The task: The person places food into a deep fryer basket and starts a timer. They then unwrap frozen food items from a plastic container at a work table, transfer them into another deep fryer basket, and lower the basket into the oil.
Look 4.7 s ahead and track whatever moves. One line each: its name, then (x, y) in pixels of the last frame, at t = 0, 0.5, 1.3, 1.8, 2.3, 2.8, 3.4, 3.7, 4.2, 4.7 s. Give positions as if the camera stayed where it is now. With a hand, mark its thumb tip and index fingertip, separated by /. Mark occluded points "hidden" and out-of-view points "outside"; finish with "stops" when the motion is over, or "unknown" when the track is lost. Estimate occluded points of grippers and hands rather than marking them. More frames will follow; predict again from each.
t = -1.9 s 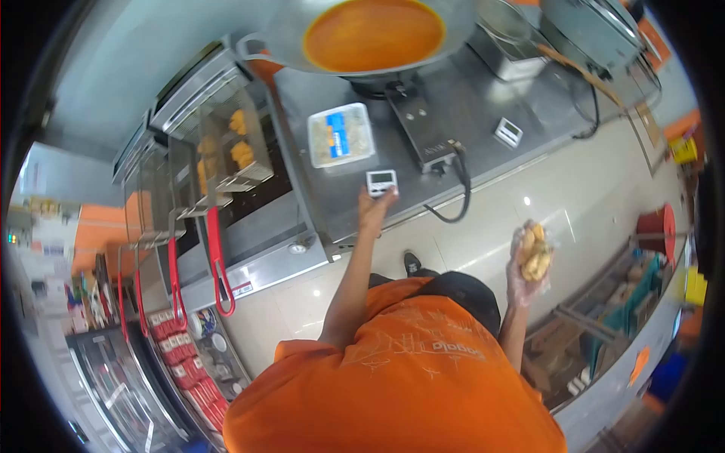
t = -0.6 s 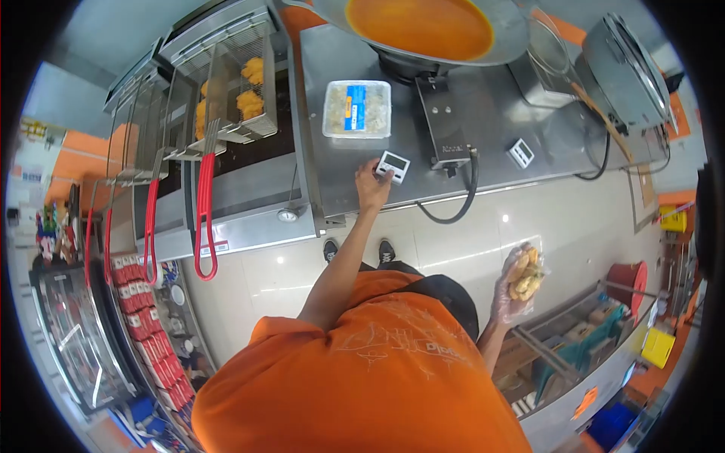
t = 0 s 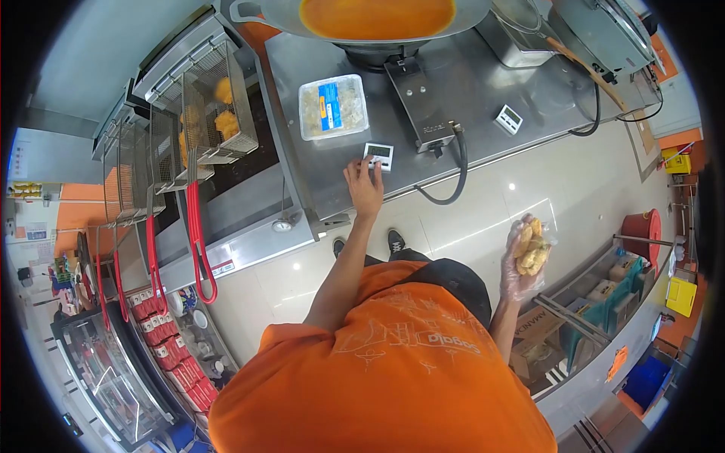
handful of pale nuggets and dumplings: (531, 247) (533, 244) (532, 244) (531, 246) (532, 248) (523, 230) (417, 244) (483, 242) (489, 219) (354, 259)
left hand: (378, 162)/(371, 154) (383, 163)/(375, 158) (384, 163)/(375, 155) (385, 165)/(375, 156) (384, 164)/(376, 155) (370, 247)/(365, 231) (334, 263)/(328, 253) (382, 170)/(376, 154) (386, 173)/(377, 160) (331, 352)/(333, 358)
right hand: (548, 242)/(536, 215) (549, 238)/(537, 213) (548, 237)/(535, 211) (548, 240)/(534, 213) (548, 241)/(536, 215) (520, 224)/(517, 209) (440, 226)/(406, 211) (500, 228)/(482, 211) (510, 205)/(493, 190) (356, 238)/(329, 238)

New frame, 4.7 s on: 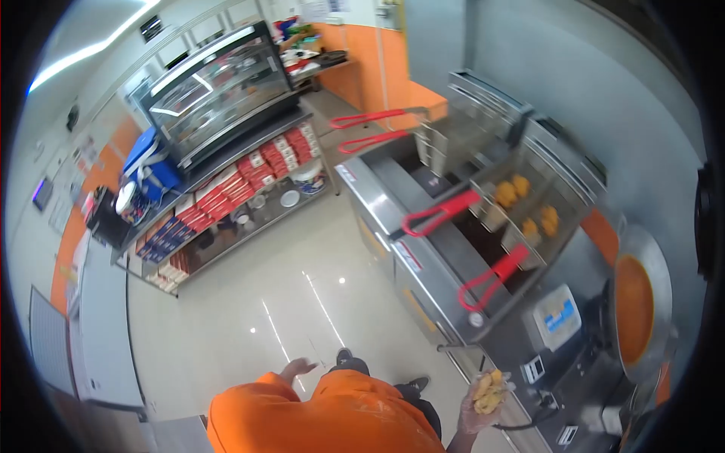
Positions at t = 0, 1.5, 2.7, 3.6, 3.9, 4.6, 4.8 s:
handful of pale nuggets and dumplings: (488, 392) (330, 92) (465, 133) hidden hidden hidden hidden
left hand: (321, 364)/(310, 363) (279, 188)/(283, 194) (305, 158)/(305, 165) (358, 65)/(361, 60) (363, 56)/(361, 56) (339, 50)/(338, 51) (335, 47)/(333, 48)
right hand: (506, 388)/(500, 369) (343, 88)/(338, 80) (472, 126)/(474, 132) (376, 62)/(386, 63) unknown

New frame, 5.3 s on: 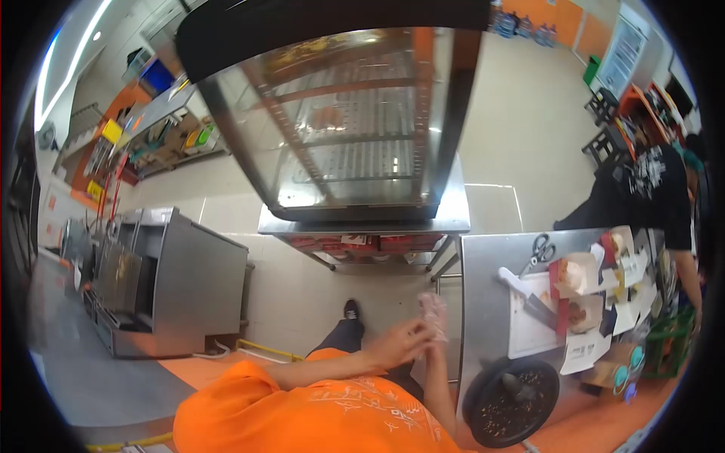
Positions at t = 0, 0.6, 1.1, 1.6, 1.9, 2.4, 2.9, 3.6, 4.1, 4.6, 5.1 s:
breaded fried chicken piece: hidden hidden hidden hidden hidden hidden (109, 255) (109, 255) (111, 260) (107, 256) (101, 267)
left hand: (426, 343)/(430, 333) (277, 299)/(278, 297) (183, 257)/(190, 254) (163, 199)/(168, 198) (147, 168)/(151, 168) (149, 146)/(152, 148) (132, 144)/(133, 147) (149, 196)/(152, 196) (172, 163)/(171, 162) (164, 179)/(166, 180) (161, 178)/(163, 178)
right hand: (422, 301)/(422, 298) (272, 281)/(276, 263) (194, 251)/(194, 239) (213, 175)/(215, 172) (161, 138)/(164, 139) (138, 143)/(138, 152) (126, 153)/(127, 161) (86, 210)/(84, 213) (109, 254)/(109, 255) (102, 251)/(102, 254) (93, 258)/(94, 264)

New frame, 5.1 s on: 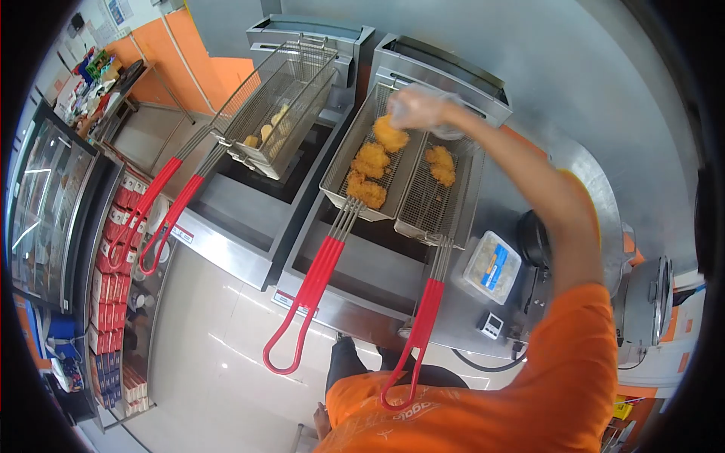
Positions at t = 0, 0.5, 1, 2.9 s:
handful of pale nuggets and dumplings: (270, 128) (270, 128) (270, 128) (272, 72)
breaded fried chicken piece: (391, 134) (357, 173) (357, 173) hidden
left hand: (316, 398)/(326, 401) (318, 402)/(327, 406) (319, 404)/(331, 408) (308, 410)/(320, 406)
right hand: (395, 125)/(396, 118) (452, 158)/(455, 155) (437, 162)/(438, 160) (257, 87)/(263, 81)

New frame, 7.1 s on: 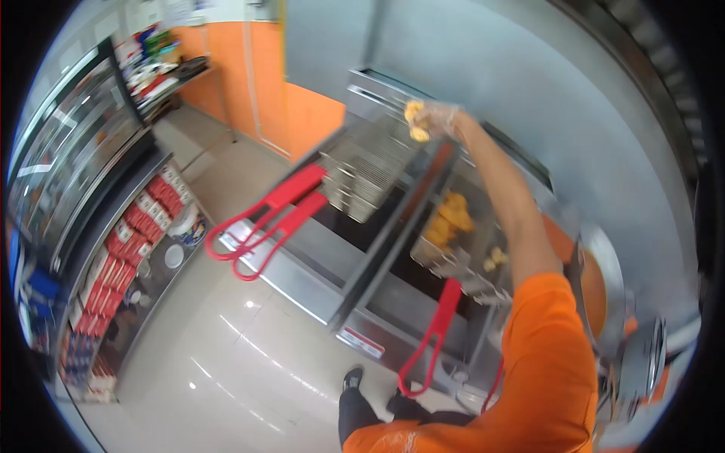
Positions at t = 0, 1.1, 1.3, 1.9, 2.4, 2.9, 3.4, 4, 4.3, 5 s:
handful of pale nuggets and dumplings: (417, 120) (508, 259) (508, 259) (508, 259) (508, 259) (508, 259) (508, 259) hidden hidden hidden
clear plastic container with blue label: hidden (524, 326) (524, 326) (523, 332) (520, 334) (523, 380) (502, 413) (472, 423) (483, 446) outside
left hand: (328, 449)/(338, 452) (434, 427)/(427, 427) (521, 363)/(516, 359) (510, 339)/(504, 335) (512, 342)/(506, 340) (520, 382)/(517, 370) (490, 435)/(490, 434) (492, 447)/(488, 448) (512, 452)/outside outside
right hand: (425, 124)/(417, 113) (541, 342)/(547, 337) (523, 349)/(523, 351) (537, 339)/(540, 335) (529, 309)/(531, 302) (545, 350)/(535, 346) (509, 381)/(507, 382) (448, 412)/(443, 408) outside/(442, 452) outside

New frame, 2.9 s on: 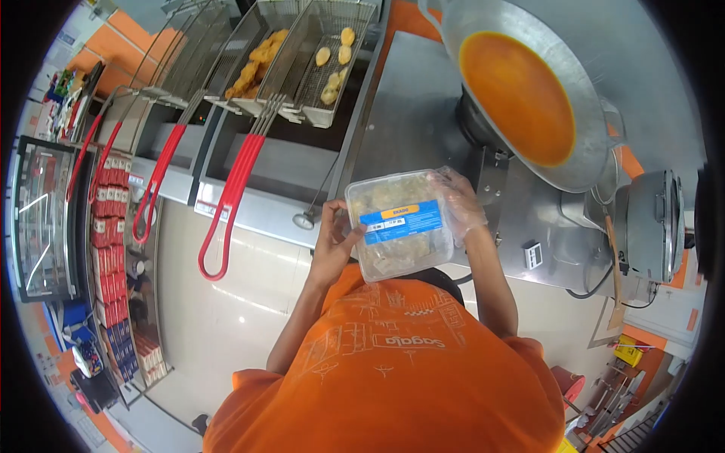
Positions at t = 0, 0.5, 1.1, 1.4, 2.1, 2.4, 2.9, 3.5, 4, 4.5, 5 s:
clear plastic container with blue label: (399, 224) (364, 275) (334, 287) (327, 324) (320, 404) (320, 412) (325, 398) (325, 404) (325, 407) (324, 397) (329, 386)
left hand: (362, 226)/(350, 207) (333, 309)/(332, 307) (355, 328)/(358, 328) (368, 346)/(368, 353) (353, 416)/(352, 423) (352, 415)/(348, 422) (347, 406)/(349, 411) (339, 411)/(344, 415) (342, 403)/(341, 412) (344, 401)/(340, 411) (353, 396)/(343, 405)
right hand: (429, 174)/(428, 170) (374, 225)/(373, 227) (288, 270)/(288, 265) (271, 329)/(275, 323) (281, 412)/(276, 404) (284, 410)/(278, 405) (288, 408)/(284, 404) (285, 410)/(282, 404) (335, 413)/(334, 421) (340, 403)/(335, 403) (347, 394)/(341, 393)

